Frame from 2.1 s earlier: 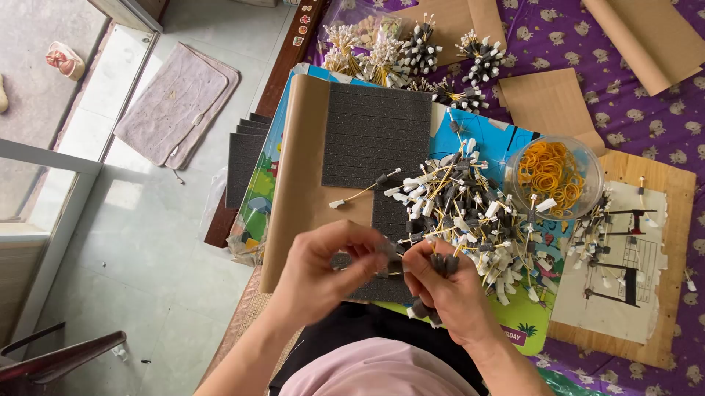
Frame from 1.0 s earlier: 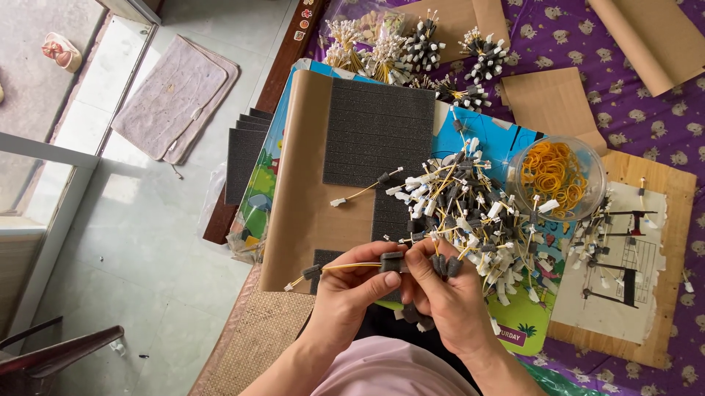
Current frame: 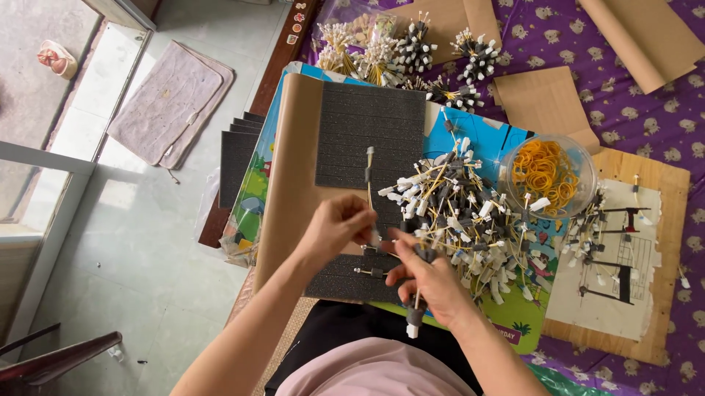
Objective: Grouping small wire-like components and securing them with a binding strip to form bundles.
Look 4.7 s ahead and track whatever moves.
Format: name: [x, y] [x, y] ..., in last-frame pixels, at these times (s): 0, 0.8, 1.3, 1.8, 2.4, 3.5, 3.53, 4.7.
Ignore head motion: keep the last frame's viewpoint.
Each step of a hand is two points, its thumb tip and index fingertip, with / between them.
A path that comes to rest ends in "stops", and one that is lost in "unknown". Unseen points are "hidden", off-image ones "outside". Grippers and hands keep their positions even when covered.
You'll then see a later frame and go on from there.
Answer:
bundle of foam-wrapped yellow wires: [419, 288] [410, 297] [409, 297] [418, 303] [418, 304] [435, 287] [437, 285] [429, 302]
yellow wire with white connectors: [370, 196] [375, 235] [377, 233] [342, 240] [342, 242] [368, 261] [363, 257] [332, 274]
gray foam strip: hidden hidden [277, 219] [376, 268] [375, 270] [390, 266] stops
left hand: [375, 214]/[372, 221] [346, 269]/[360, 250] [254, 215]/[251, 208] [376, 278]/[366, 235] [377, 275]/[351, 267] [386, 289]/[388, 280] [385, 292]/[388, 284] [381, 275]/[375, 228]
right hand: [399, 248]/[391, 230] [387, 267]/[379, 269] [384, 267]/[377, 266] [394, 271]/[381, 252] [390, 275]/[375, 255] [406, 255]/[408, 266] [409, 252]/[410, 262] [404, 263]/[402, 265]

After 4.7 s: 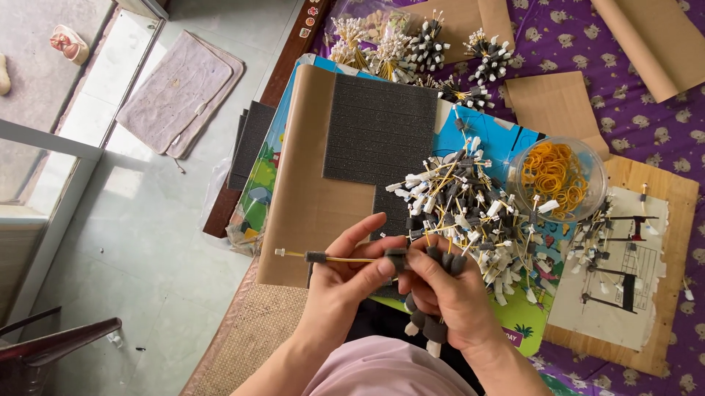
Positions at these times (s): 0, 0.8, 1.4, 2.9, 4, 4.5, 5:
bundle of foam-wrapped yellow wires: [435, 295] [460, 280] [424, 285] [458, 292] [431, 281] [449, 276] [438, 287]
left hand: [389, 265]/[383, 219] [374, 269]/[373, 255] [341, 273]/[345, 269] [364, 312]/[362, 286] [396, 256]/[400, 246] [375, 317]/[378, 311] [388, 284]/[389, 285]
right hand: [412, 255]/[409, 257] [435, 251]/[427, 256] [422, 295]/[406, 269] [454, 263]/[455, 262] [407, 270]/[409, 277] [440, 236]/[425, 233] [423, 256]/[415, 283]

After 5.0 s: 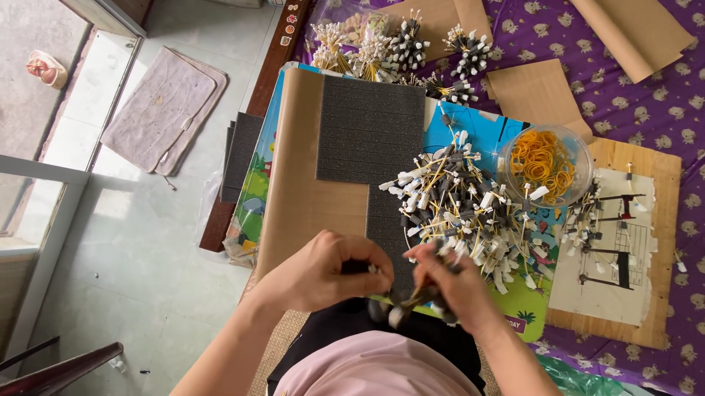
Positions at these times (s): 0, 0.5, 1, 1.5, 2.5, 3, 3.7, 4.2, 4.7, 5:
bundle of foam-wrapped yellow wires: [438, 280] [428, 314] [424, 300] [437, 290] [454, 279] [449, 275] [414, 284] [418, 284] [479, 299] [461, 301]
gray foam strip: hidden [346, 245] [344, 254] [293, 226] [311, 230] [318, 232] hidden hidden hidden [355, 236]
left hand: [389, 282]/[390, 283] [380, 239]/[378, 236] [378, 242]/[376, 239] [333, 217]/[333, 214] [360, 239]/[361, 233] [354, 231]/[352, 235] [409, 254]/[397, 251] [421, 257]/[417, 260] [414, 255]/[414, 251] [396, 248]/[394, 254]
right hand: [421, 252]/[415, 279] [465, 284]/[397, 246] [458, 243]/[420, 268] [421, 267]/[418, 257] [425, 267]/[423, 256] [421, 278]/[414, 260] [402, 269]/[391, 277] [425, 252]/[397, 235] [461, 267]/[457, 278] [441, 276]/[448, 284]

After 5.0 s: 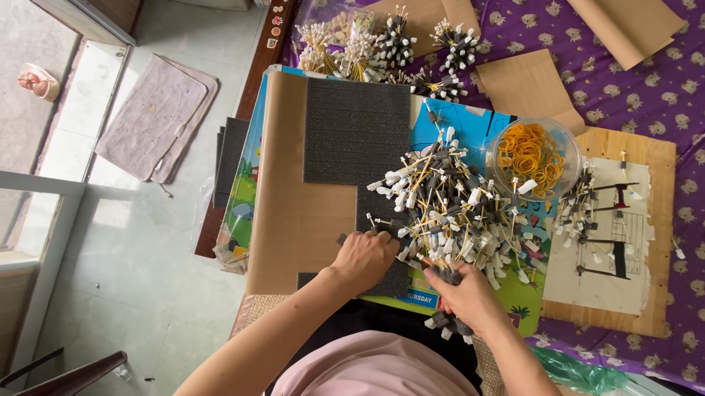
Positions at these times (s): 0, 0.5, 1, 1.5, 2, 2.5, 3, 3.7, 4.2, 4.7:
bundle of foam-wrapped yellow wires: [449, 299] [421, 300] [413, 288] [404, 290] [409, 291] [411, 298] [417, 302] [424, 298] [414, 310] [432, 283]
yellow wire with white connectors: hidden [389, 279] [361, 209] [347, 218] [353, 215] [332, 244] [333, 244] [338, 229] [332, 322] [346, 238]
gray foam strip: [343, 239] [356, 268] [344, 269] [335, 270] [350, 274] [367, 271] [366, 274] [362, 268] [352, 275] [398, 229]
left hand: [385, 249]/[382, 254] [364, 278]/[367, 277] [354, 277]/[351, 231] [352, 277]/[336, 229] [342, 278]/[343, 271] [366, 281]/[349, 286] [364, 287]/[347, 292] [354, 287]/[358, 291] [344, 263]/[355, 209] [377, 306]/[370, 304]
right hand: [429, 275]/[437, 283] [391, 291]/[397, 278] [393, 254]/[387, 247] [379, 266]/[372, 263] [391, 263]/[383, 258] [384, 276]/[378, 256] [380, 281]/[378, 259] [396, 278]/[392, 263] [378, 296]/[383, 295] [408, 251]/[407, 264]

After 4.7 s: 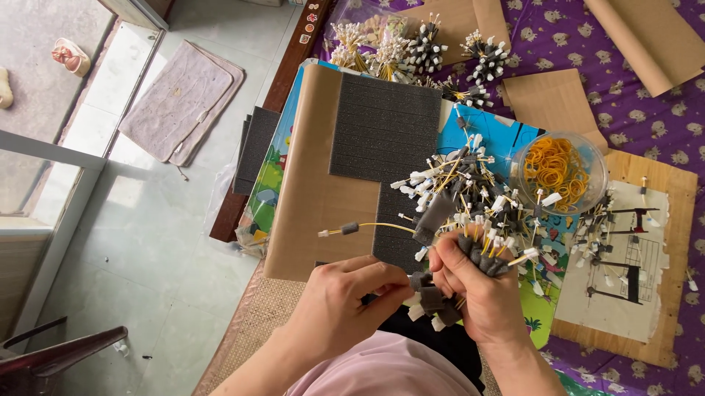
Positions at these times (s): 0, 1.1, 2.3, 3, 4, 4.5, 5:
bundle of foam-wrapped yellow wires: [463, 275] [453, 295] [447, 285] [417, 296] [453, 270] [444, 299] [441, 295]
yellow wire with white connectors: [380, 224] [354, 255] [385, 248] hidden hidden hidden hidden
gray foam strip: [433, 220] [401, 258] hidden hidden hidden hidden hidden
gray foam strip: hidden hidden hidden hidden [304, 248] [403, 265] [403, 260]
left hand: [410, 290]/[403, 288] [397, 247]/[390, 230] [402, 284]/[396, 285] [358, 286]/[360, 261] [301, 246]/[303, 212] [400, 271]/[396, 267] [404, 268]/[388, 240]
right hand: [441, 242]/[438, 255] [422, 279]/[422, 278] [429, 245]/[405, 235] [402, 286]/[396, 277] [445, 284]/[455, 259] [417, 273]/[408, 263] [422, 261]/[411, 256]

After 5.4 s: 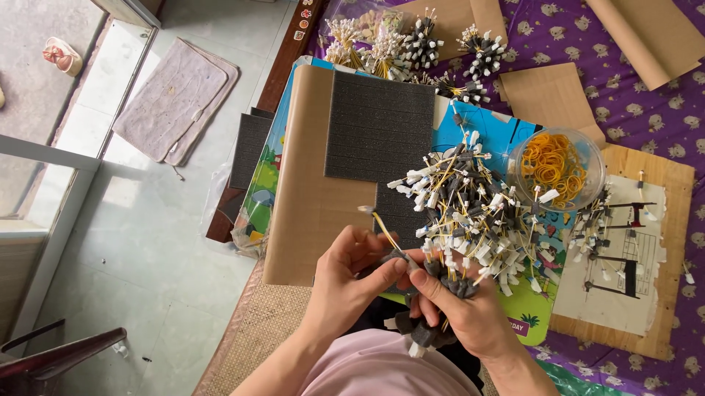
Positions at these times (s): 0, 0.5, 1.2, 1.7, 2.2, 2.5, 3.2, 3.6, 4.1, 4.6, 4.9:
bundle of foam-wrapped yellow wires: [441, 299] [452, 306] [464, 280] [461, 302] [456, 307] [457, 295] [443, 268] [394, 281] [394, 281] [420, 242] [425, 239]
yellow wire with white connectors: [388, 234] [360, 294] [386, 242] [372, 257] [358, 285] [362, 269] hidden hidden hidden hidden hidden
gray foam strip: [399, 260] [390, 262] [417, 260] [410, 257] [406, 275] [396, 275] hidden hidden hidden hidden hidden
brown backing sheet with gray foam: [349, 178] [349, 178] [349, 178] [349, 178] [349, 178] [349, 178] [402, 192] [345, 174] stops
left hand: [400, 264]/[377, 256] [374, 243]/[385, 232] [405, 296]/[410, 289] [405, 300]/[400, 235] [409, 297]/[410, 261] [406, 292]/[398, 269] [391, 263]/[392, 248] [335, 237]/[334, 213] [365, 304]/[350, 291] [281, 217]/[289, 219] [289, 223]/[293, 219]
right hand: [416, 276]/[404, 261] [423, 281]/[416, 282] [443, 248]/[434, 257] [433, 277]/[425, 271] [429, 268]/[420, 264] [435, 255]/[419, 249] [422, 247]/[420, 239] [370, 266]/[369, 256] [372, 255]/[372, 250] [419, 256]/[416, 239] [425, 256]/[425, 237]

